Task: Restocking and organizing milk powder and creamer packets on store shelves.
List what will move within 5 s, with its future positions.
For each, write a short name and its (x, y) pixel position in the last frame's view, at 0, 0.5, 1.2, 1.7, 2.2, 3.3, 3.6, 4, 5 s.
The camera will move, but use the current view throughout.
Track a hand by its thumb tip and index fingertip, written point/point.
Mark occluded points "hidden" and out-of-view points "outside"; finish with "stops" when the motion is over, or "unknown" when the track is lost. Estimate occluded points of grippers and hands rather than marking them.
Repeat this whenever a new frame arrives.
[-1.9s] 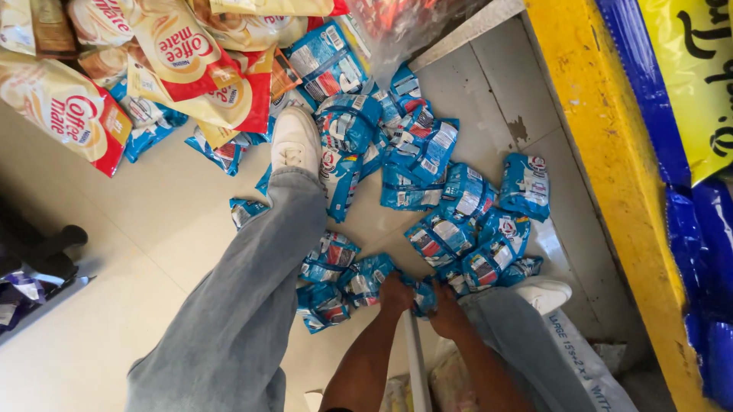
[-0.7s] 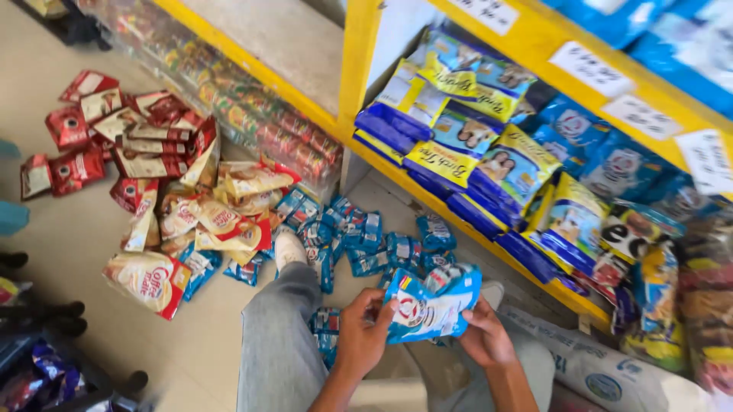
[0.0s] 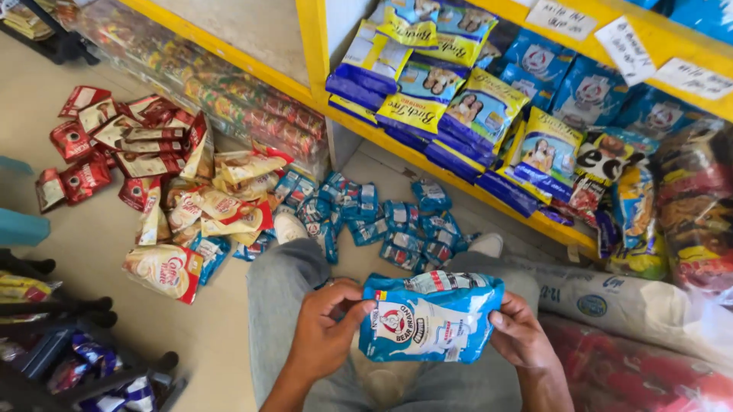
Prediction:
blue Bear Brand milk powder pouch: (431, 318) (405, 356) (397, 370) (384, 341) (395, 314) (385, 308) (389, 297) (406, 281) (433, 286)
left hand: (372, 305)/(369, 307) (374, 353)/(374, 340) (336, 380)/(330, 375) (351, 330)/(344, 337) (353, 339)/(342, 332) (355, 324)/(347, 344) (351, 324)/(331, 347) (352, 304)/(337, 314) (385, 302)/(385, 289)
right hand: (496, 315)/(479, 299) (452, 344)/(451, 313) (457, 375)/(463, 359) (428, 317)/(412, 307) (443, 319)/(424, 304) (437, 322)/(425, 307) (444, 305)/(435, 300) (454, 309)/(445, 300) (462, 302)/(451, 280)

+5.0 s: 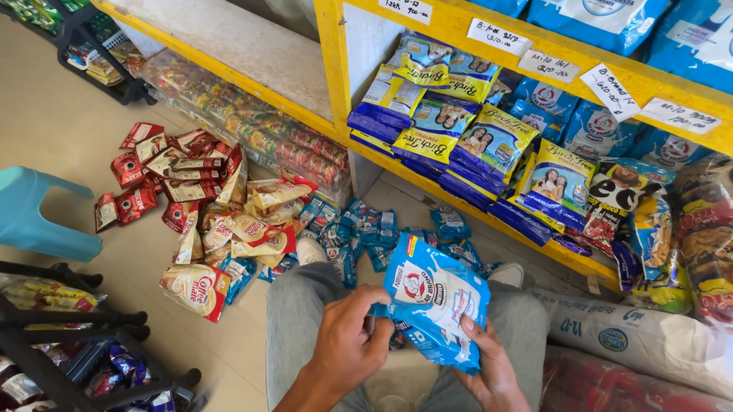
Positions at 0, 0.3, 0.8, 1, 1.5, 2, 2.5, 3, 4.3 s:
blue Bear Brand milk powder pouch: (435, 302) (450, 308) (465, 346) (445, 345) (403, 324) (408, 268) (437, 237) outside outside
left hand: (386, 315)/(386, 303) (370, 302)/(381, 271) (400, 345)/(390, 328) (413, 332)/(398, 323) (393, 274)/(384, 277) (413, 214)/(401, 219) (458, 178)/(446, 174) outside outside
right hand: (466, 319)/(457, 298) (482, 338)/(496, 295) (491, 379)/(518, 310) (526, 356)/(505, 285) (482, 329)/(483, 307) (459, 300)/(456, 284) (511, 270)/(530, 243) outside outside

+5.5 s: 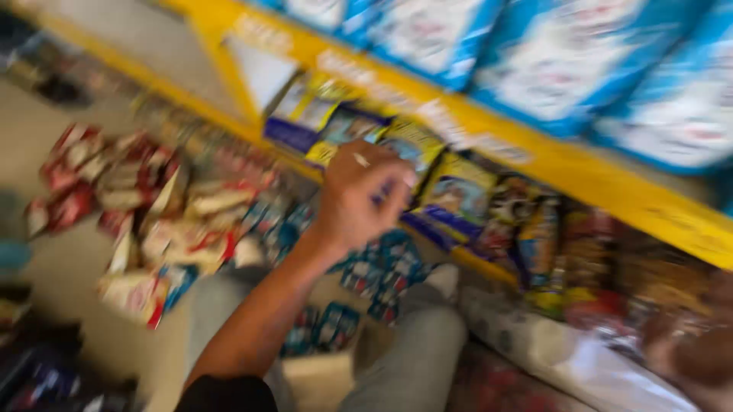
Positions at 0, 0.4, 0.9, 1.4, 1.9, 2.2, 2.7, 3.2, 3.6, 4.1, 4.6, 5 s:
blue Bear Brand milk powder pouch: (399, 256) (399, 256) (399, 256) (392, 241) (385, 266) (379, 281) (423, 253) (454, 284) (453, 296) (459, 288) (446, 284) (436, 291)
left hand: (404, 179)/(402, 179) (293, 273)/(298, 275) (368, 277)/(366, 277) (382, 247)/(374, 245) (347, 264)/(330, 262) (346, 278)/(340, 268) (366, 255)/(374, 224) (426, 293)/(437, 259) (398, 319)/(418, 290) (376, 374)/(365, 321) (350, 356)/(324, 345) (325, 364)/(273, 362)
right hand: (620, 311)/(624, 286) (389, 361)/(381, 339) (390, 279)/(395, 261) (389, 245)/(385, 252) (380, 269)/(376, 268) (404, 274)/(382, 257) (471, 266)/(463, 250) (542, 328)/(523, 290) (550, 329)/(530, 302) (555, 321)/(522, 292) (539, 319)/(509, 291) (530, 319)/(494, 291)

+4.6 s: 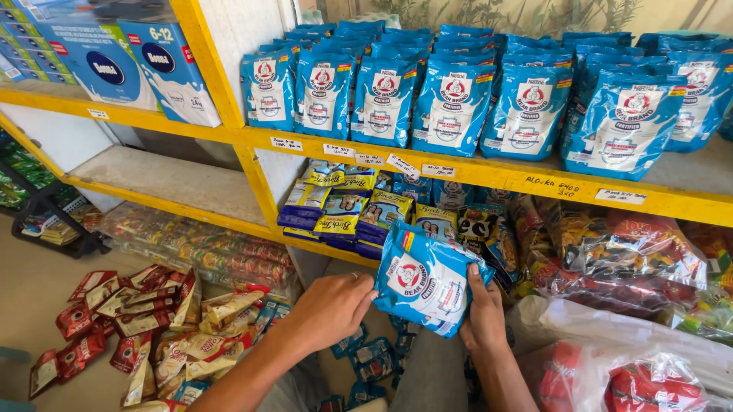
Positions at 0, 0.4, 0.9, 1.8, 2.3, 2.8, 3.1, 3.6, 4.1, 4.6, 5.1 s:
blue Bear Brand milk powder pouch: (427, 279) (421, 282) (422, 275) (399, 277) (409, 273) (438, 279) (435, 279) (501, 231) outside outside (714, 129)
left hand: (375, 295)/(360, 297) (363, 294)/(337, 303) (372, 267)/(359, 273) (359, 276)/(347, 278) (356, 260)/(337, 258) (381, 272)/(386, 258) (378, 260)/(371, 256) (547, 184)/(538, 169) outside/(732, 90) outside (688, 87)/(688, 89)
right hand: (475, 267)/(458, 261) (469, 267)/(449, 263) (466, 265)/(439, 259) (453, 283)/(448, 282) (470, 283)/(467, 284) (505, 260)/(501, 263) (506, 253)/(498, 249) (500, 279)/(507, 210) outside outside (677, 175)/(719, 150)

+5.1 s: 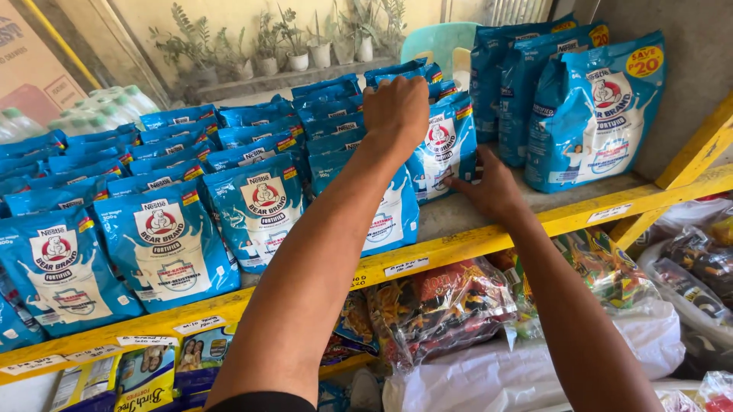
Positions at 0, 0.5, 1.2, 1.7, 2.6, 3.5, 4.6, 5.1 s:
blue Bear Brand milk powder pouch: (441, 149) (407, 183) hidden hidden hidden hidden hidden hidden
left hand: (414, 105)/(416, 105) (345, 235)/(335, 223) outside outside outside outside outside outside
right hand: (446, 183)/(468, 148) (506, 182)/(508, 172) outside outside outside outside outside outside

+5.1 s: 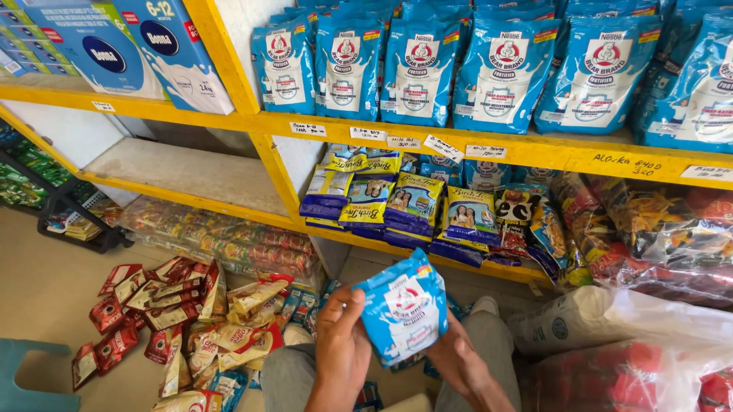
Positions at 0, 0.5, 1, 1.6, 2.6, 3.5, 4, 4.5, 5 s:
blue Bear Brand milk powder pouch: (402, 309) (411, 333) (399, 336) (389, 345) (406, 352) (346, 325) (350, 306) (374, 296) (397, 290)
left hand: (357, 296)/(359, 298) (393, 311)/(389, 296) (370, 297)/(363, 294) (338, 316)/(334, 317) (370, 313)/(344, 326) (307, 258)/(313, 278) (300, 250)/(324, 261) (323, 272)/(316, 257) (349, 301)/(350, 286)
right hand: (452, 326)/(424, 294) (446, 317)/(448, 287) (462, 306)/(446, 292) (462, 333)/(465, 330) (483, 294)/(459, 306) (412, 335)/(398, 335) (421, 331)/(413, 313) (441, 310)/(440, 298) (460, 298)/(463, 289)

